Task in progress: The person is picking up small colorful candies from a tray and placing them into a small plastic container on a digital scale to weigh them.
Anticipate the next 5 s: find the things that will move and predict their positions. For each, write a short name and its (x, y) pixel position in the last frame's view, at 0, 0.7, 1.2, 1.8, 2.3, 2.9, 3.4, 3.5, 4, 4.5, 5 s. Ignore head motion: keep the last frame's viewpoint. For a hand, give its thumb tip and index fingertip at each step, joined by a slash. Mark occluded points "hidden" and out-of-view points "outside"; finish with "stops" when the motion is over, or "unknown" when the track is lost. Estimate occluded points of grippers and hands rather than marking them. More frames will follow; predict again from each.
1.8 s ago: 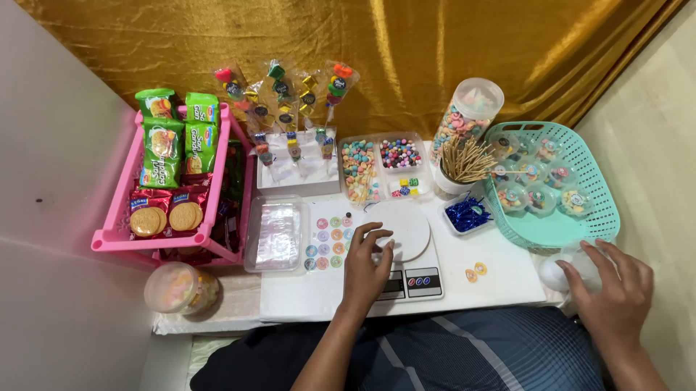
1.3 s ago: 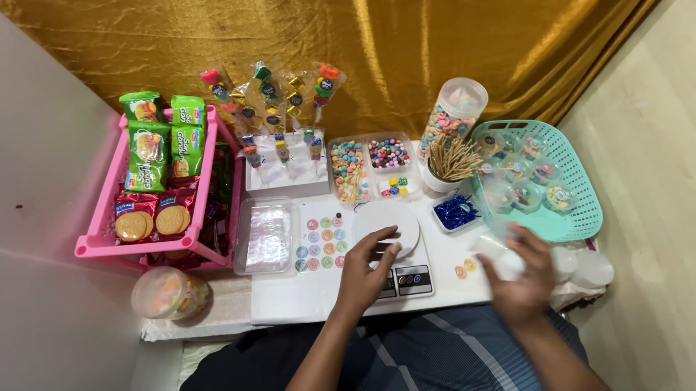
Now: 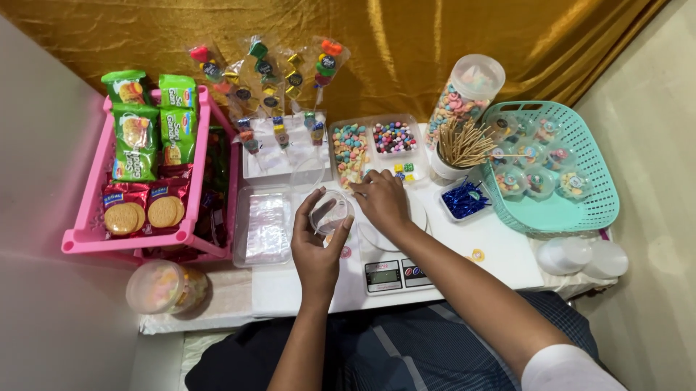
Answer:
small clear plastic cup with hinged lid: (331, 213) (336, 215) (340, 215) (359, 220) (363, 221) (363, 221) (363, 220) (364, 220) (359, 214) (352, 210) (353, 210)
wooden stick tweezers: hidden (365, 148) (371, 146) (417, 132) (414, 126) (399, 129) (399, 129) (398, 129) (406, 133) (382, 192) (439, 141)
left hand: (351, 219)/(317, 192) (360, 221)/(325, 191) (365, 222)/(331, 193) (383, 232)/(355, 199) (387, 235)/(362, 201) (386, 235)/(360, 202) (388, 235)/(349, 197) (386, 235)/(345, 196) (381, 229)/(337, 192) (372, 222)/(327, 191) (372, 224)/(328, 191)
right hand: (358, 195)/(351, 189) (363, 148)/(360, 137) (368, 151)/(369, 128) (411, 132)/(411, 125) (415, 128)/(416, 107) (403, 119)/(401, 111) (399, 124)/(395, 119) (397, 125)/(393, 121) (407, 128)/(404, 127) (390, 188)/(392, 187) (433, 137)/(430, 133)

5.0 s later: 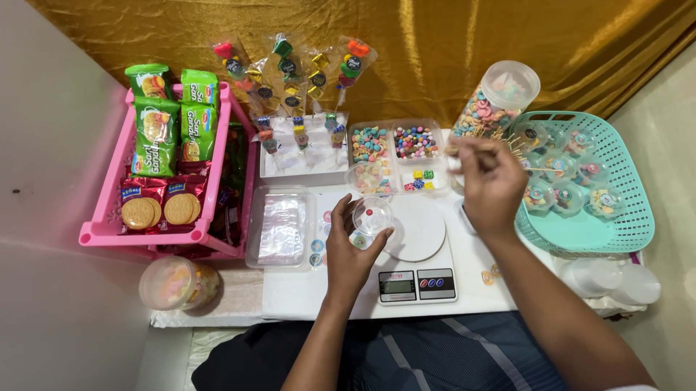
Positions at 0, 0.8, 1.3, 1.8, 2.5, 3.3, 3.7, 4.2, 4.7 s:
wooden stick tweezers: (468, 152) (420, 138) (421, 136) (426, 137) (397, 200) (427, 135) (418, 138) stops
right hand: (462, 147)/(459, 142) (421, 135)/(415, 132) (421, 134)/(416, 131) (434, 136)/(429, 134) (406, 196)/(402, 196) (429, 133)/(424, 128) (422, 139)/(413, 135) (430, 134)/(421, 129) (426, 134)/(419, 129)

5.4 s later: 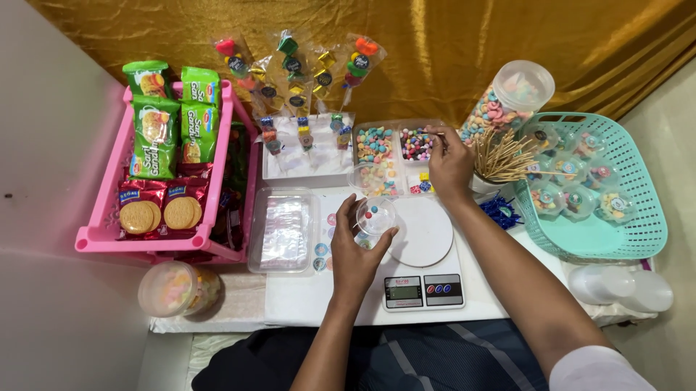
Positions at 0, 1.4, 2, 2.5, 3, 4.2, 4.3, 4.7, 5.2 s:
wooden stick tweezers: (427, 135) (429, 134) (429, 131) (425, 134) (428, 135) (399, 207) (399, 207) (443, 191) (456, 145)
right hand: (437, 135)/(428, 131) (436, 130)/(429, 126) (434, 131)/(427, 126) (432, 134)/(425, 130) (436, 136)/(428, 132) (407, 206)/(400, 207) (406, 208)/(400, 207) (437, 187)/(433, 187) (463, 144)/(462, 141)

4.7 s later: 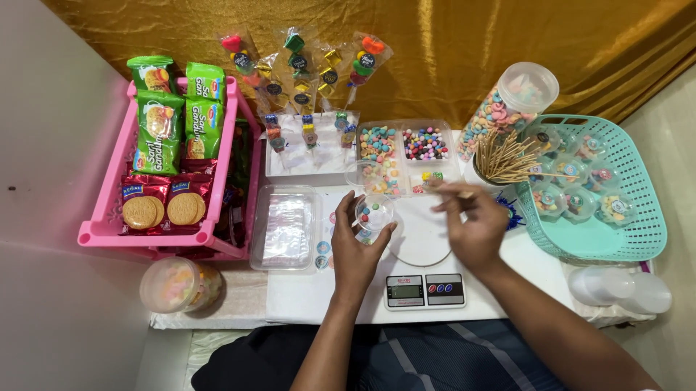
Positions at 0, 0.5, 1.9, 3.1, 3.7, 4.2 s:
wooden stick tweezers: (446, 192) (459, 147) (433, 146) (414, 209) (410, 212) (454, 154)
right hand: (440, 188)/(436, 189) (466, 146)/(465, 143) (439, 147)/(434, 140) (423, 211)/(421, 212) (414, 215)/(410, 213) (463, 161)/(458, 155)

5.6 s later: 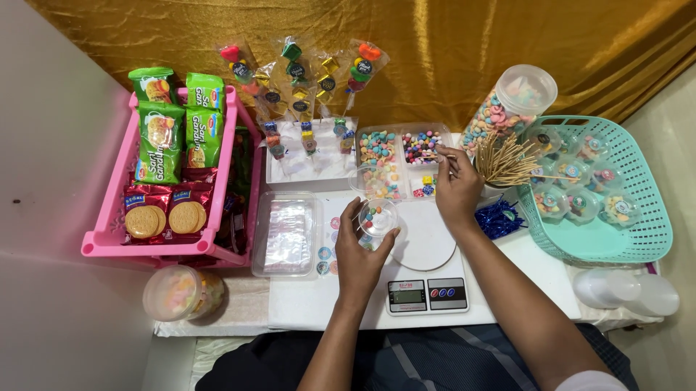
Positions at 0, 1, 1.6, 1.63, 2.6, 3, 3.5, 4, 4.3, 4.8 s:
wooden stick tweezers: (439, 155) (455, 195) (409, 221) (409, 219) (443, 154) (435, 150) (441, 157) (421, 219) (413, 219) (462, 169)
right hand: (444, 158)/(439, 152) (460, 196)/(458, 196) (417, 225)/(411, 225) (416, 225)/(411, 225) (449, 158)/(444, 151) (442, 153)/(436, 149) (450, 162)/(444, 157) (437, 224)/(435, 223) (421, 225)/(414, 223) (465, 176)/(461, 169)

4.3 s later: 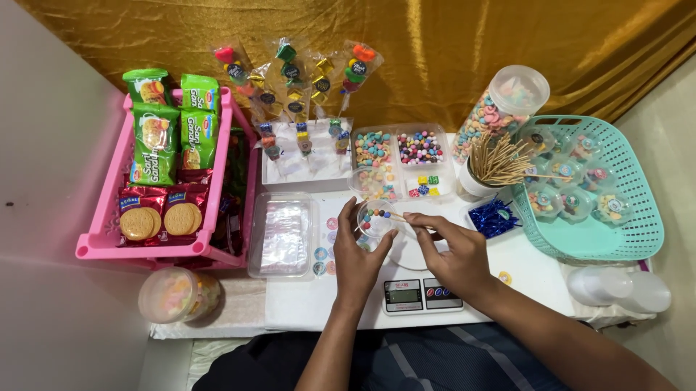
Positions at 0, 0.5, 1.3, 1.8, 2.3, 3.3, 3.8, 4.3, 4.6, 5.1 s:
wooden stick tweezers: (407, 219) (455, 169) (426, 146) (427, 147) (439, 199) (408, 220) (410, 220) (419, 211) (449, 170) (436, 158)
right hand: (415, 225)/(408, 223) (458, 176)/(454, 169) (432, 149)/(426, 142) (435, 150)/(430, 144) (442, 202)/(440, 201) (417, 225)/(410, 222) (417, 223)/(410, 221) (429, 218)/(424, 216) (451, 178)/(446, 172) (445, 161)/(436, 154)

